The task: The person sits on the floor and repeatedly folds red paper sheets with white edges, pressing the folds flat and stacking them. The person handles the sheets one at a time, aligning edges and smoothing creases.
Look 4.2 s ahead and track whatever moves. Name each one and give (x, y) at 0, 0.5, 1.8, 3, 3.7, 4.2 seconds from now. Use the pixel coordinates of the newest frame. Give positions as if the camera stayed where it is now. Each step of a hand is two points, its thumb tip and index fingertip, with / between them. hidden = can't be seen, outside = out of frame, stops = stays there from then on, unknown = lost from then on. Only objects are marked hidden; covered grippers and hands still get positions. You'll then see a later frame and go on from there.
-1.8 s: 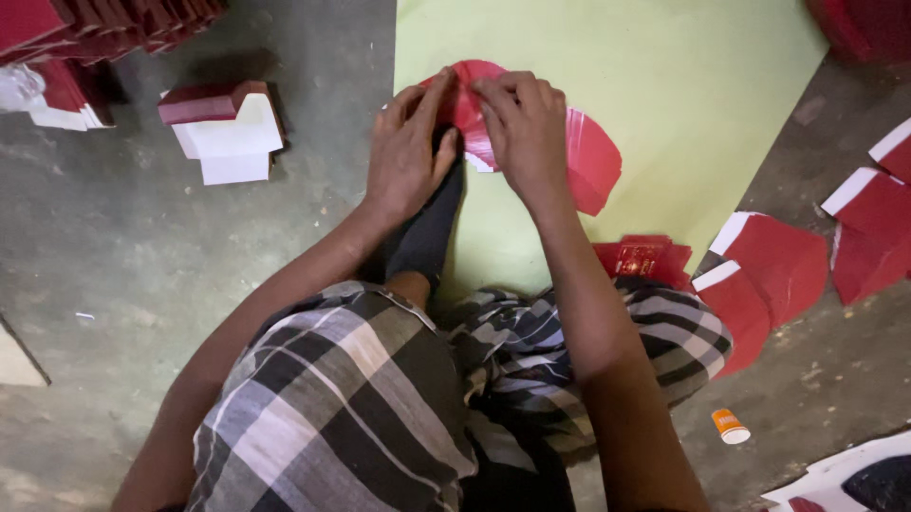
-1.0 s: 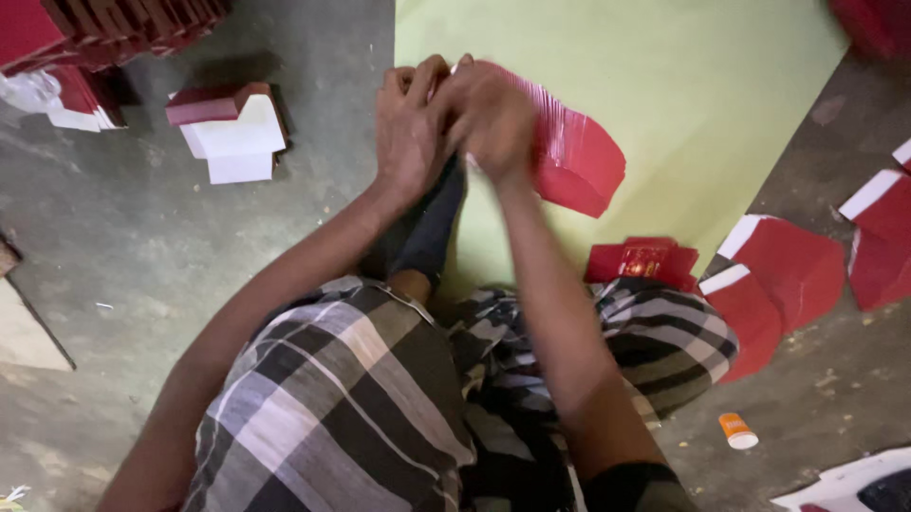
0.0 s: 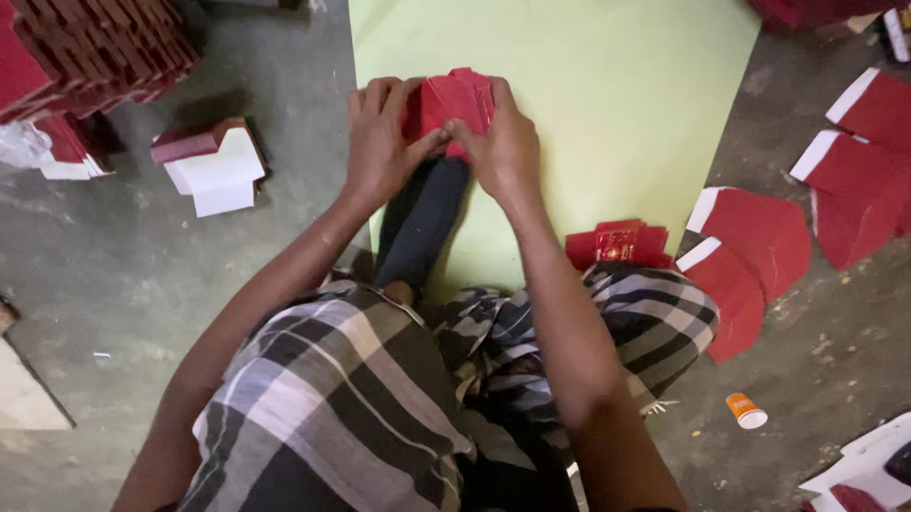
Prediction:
stack of red paper sheets with white edges: (453, 107) (478, 139) (512, 208) (473, 141) stops
left hand: (449, 131)/(425, 72) (461, 168)/(464, 117) (498, 212)/(507, 204) (454, 153)/(463, 111) (455, 115)/(463, 105) (448, 114)/(463, 113)
right hand: (453, 124)/(483, 87) (456, 206)/(502, 133) (531, 195)/(636, 152) (562, 163)/(595, 100) (493, 166)/(529, 103) (465, 164)/(520, 108)

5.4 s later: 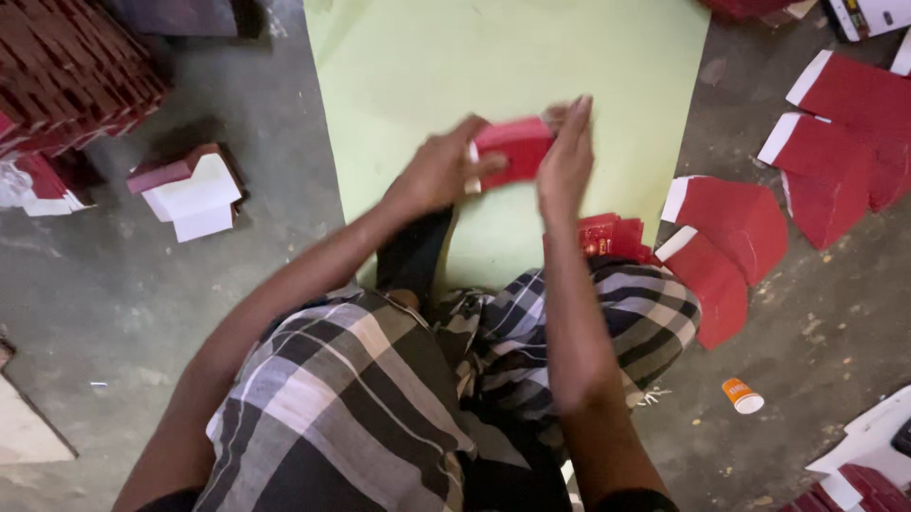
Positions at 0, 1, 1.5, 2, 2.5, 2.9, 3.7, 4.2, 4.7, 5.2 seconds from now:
stack of red paper sheets with white edges: (512, 149) (519, 164) (452, 102) (456, 152) (455, 155) (447, 159) (453, 93) (648, 184) (661, 188) (684, 177)
stack of red paper sheets with white edges: (732, 222) (732, 222) (732, 222) (732, 222) (732, 222) (732, 222) (732, 222) (732, 222) (736, 214) (748, 203)
left hand: (502, 167)/(487, 142) (516, 181)/(496, 153) (441, 119)/(427, 79) (426, 128)/(436, 121) (435, 126)/(444, 126) (443, 169)/(438, 125) (450, 108)/(426, 77) (651, 195)/(641, 173) (675, 195)/(662, 173) (701, 183)/(691, 155)
right hand: (603, 110)/(559, 116) (569, 113)/(558, 108) (470, 209)/(487, 155) (521, 170)/(539, 115) (515, 116)/(477, 91) (519, 124)/(454, 114) (466, 185)/(477, 145) (754, 274)/(744, 270) (683, 228)/(717, 199) (708, 201)/(727, 174)

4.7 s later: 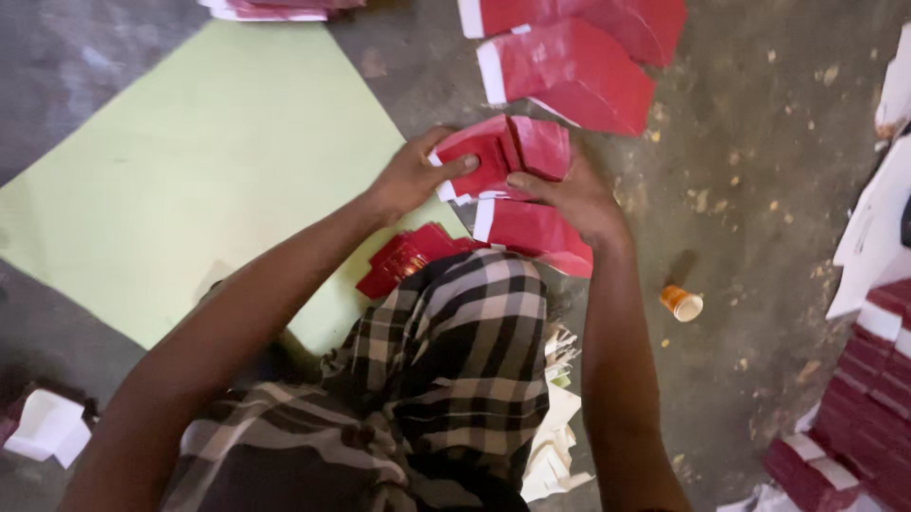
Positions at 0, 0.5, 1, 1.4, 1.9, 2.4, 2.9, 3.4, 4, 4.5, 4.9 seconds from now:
stack of red paper sheets with white edges: (475, 156) (482, 137) (412, 157) (201, 222) (284, 236) (444, 279) (535, 265) (550, 298) (555, 305) (541, 289) (529, 277)
stack of red paper sheets with white edges: (538, 149) (533, 137) (462, 124) (225, 191) (154, 240) stops
left hand: (482, 160)/(475, 138) (489, 140)/(484, 109) (398, 178)/(397, 140) (192, 235)/(191, 212) (270, 255)/(262, 218) (427, 314)/(427, 260) (526, 267)/(539, 231) (520, 323)/(538, 283) (516, 318)/(529, 299) (506, 323)/(522, 287) (501, 291)/(510, 268)
right hand: (525, 177)/(549, 126) (534, 138)/(543, 98) (475, 137)/(484, 97) (223, 187)/(230, 165) (294, 249)/(349, 171) (498, 303)/(477, 193) (533, 268)/(618, 243) (580, 322)/(591, 257) (539, 320)/(604, 285) (544, 288)/(546, 272) (517, 282)/(532, 267)

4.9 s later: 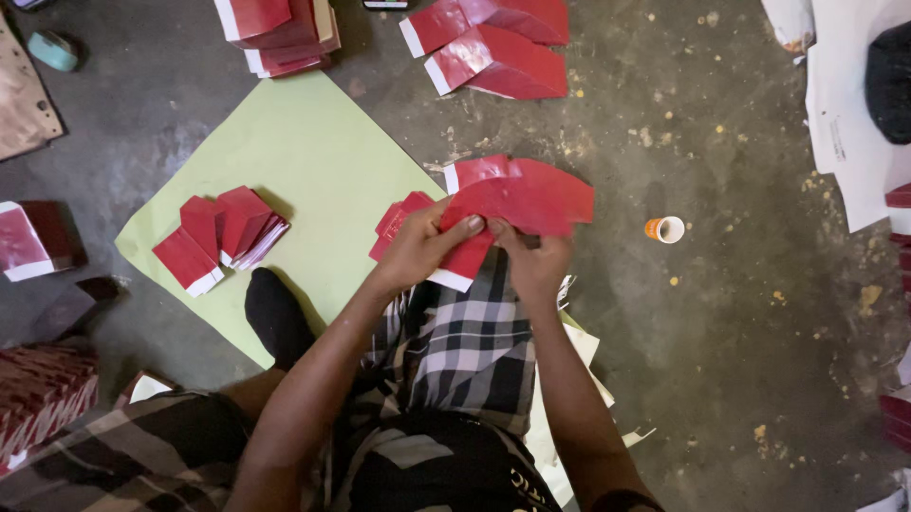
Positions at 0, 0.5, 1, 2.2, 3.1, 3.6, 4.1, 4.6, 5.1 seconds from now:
stack of red paper sheets with white edges: (505, 213) (507, 190) (523, 131) (509, 127) (504, 126) (504, 129) (504, 128) (495, 111) (495, 111)
left hand: (479, 221)/(489, 210) (484, 196)/(483, 194) (510, 132)/(503, 124) (487, 155)/(508, 123) (478, 150)/(505, 120) (473, 150)/(501, 119) (471, 146)/(498, 114) (375, 194)/(380, 167) (246, 248)/(196, 217)
right hand: (498, 223)/(508, 209) (514, 204)/(516, 197) (542, 155)/(552, 136) (513, 148)/(532, 141) (523, 147)/(534, 154) (525, 150)/(538, 159) (529, 153)/(557, 164) (569, 136)/(572, 136) (330, 192)/(341, 177)

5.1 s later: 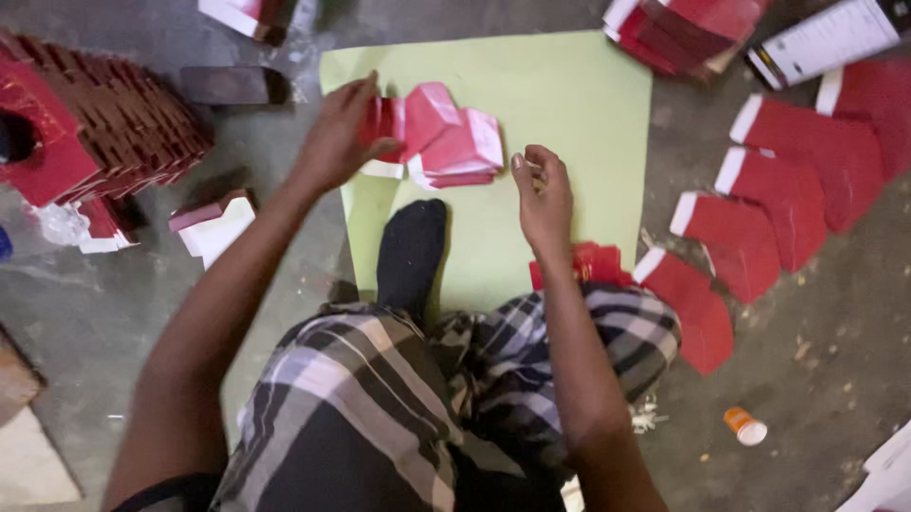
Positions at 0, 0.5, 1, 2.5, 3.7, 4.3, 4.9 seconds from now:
stack of red paper sheets with white edges: (438, 139) (450, 145) (452, 149) (466, 155) (431, 190) (442, 186) (474, 215)
left hand: (400, 145)/(383, 79) (441, 165)/(445, 106) (379, 180)/(401, 132) (459, 176)/(445, 126) (421, 220)/(425, 159) (440, 211)/(437, 156) (463, 230)/(475, 225)
right hand: (514, 161)/(527, 150) (492, 153)/(508, 138) (483, 148)/(512, 126) (503, 151)/(512, 130) (519, 194)/(544, 152) (437, 205)/(460, 155) (490, 205)/(524, 161)

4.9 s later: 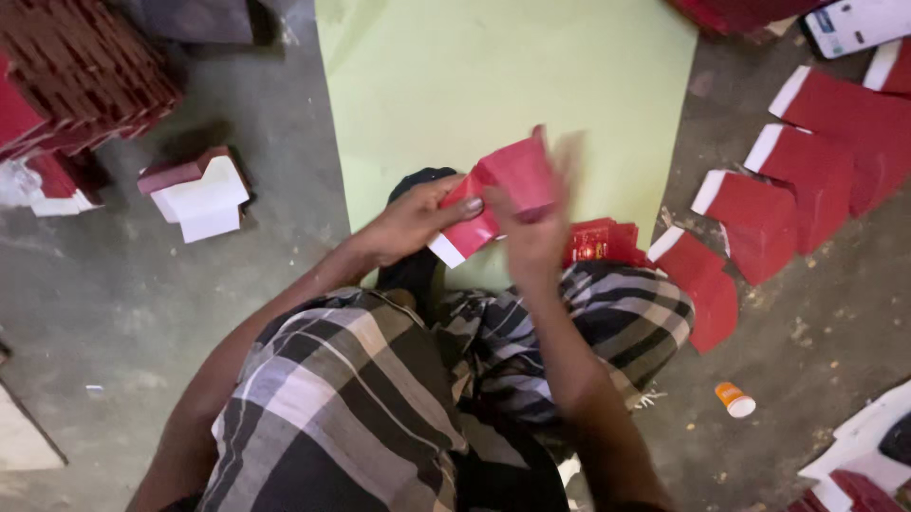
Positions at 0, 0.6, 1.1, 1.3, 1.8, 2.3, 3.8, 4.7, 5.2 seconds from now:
stack of red paper sheets with white edges: (498, 192) (475, 146) (455, 155) (461, 155) (466, 154) (458, 149) (462, 136) (462, 153) (450, 168)
left hand: (472, 201)/(483, 194) (442, 182)/(453, 127) (433, 129)/(445, 126) (435, 132)/(445, 128) (440, 135)/(447, 129) (451, 160)/(444, 120) (458, 147)/(448, 104) (433, 132)/(445, 132) (450, 191)/(444, 144)
right hand: (506, 176)/(547, 128) (524, 189)/(592, 159) (480, 163)/(515, 109) (460, 166)/(522, 111) (506, 168)/(530, 119) (448, 209)/(476, 161) (470, 197)/(476, 167) (458, 178)/(501, 122) (523, 123)/(465, 114)

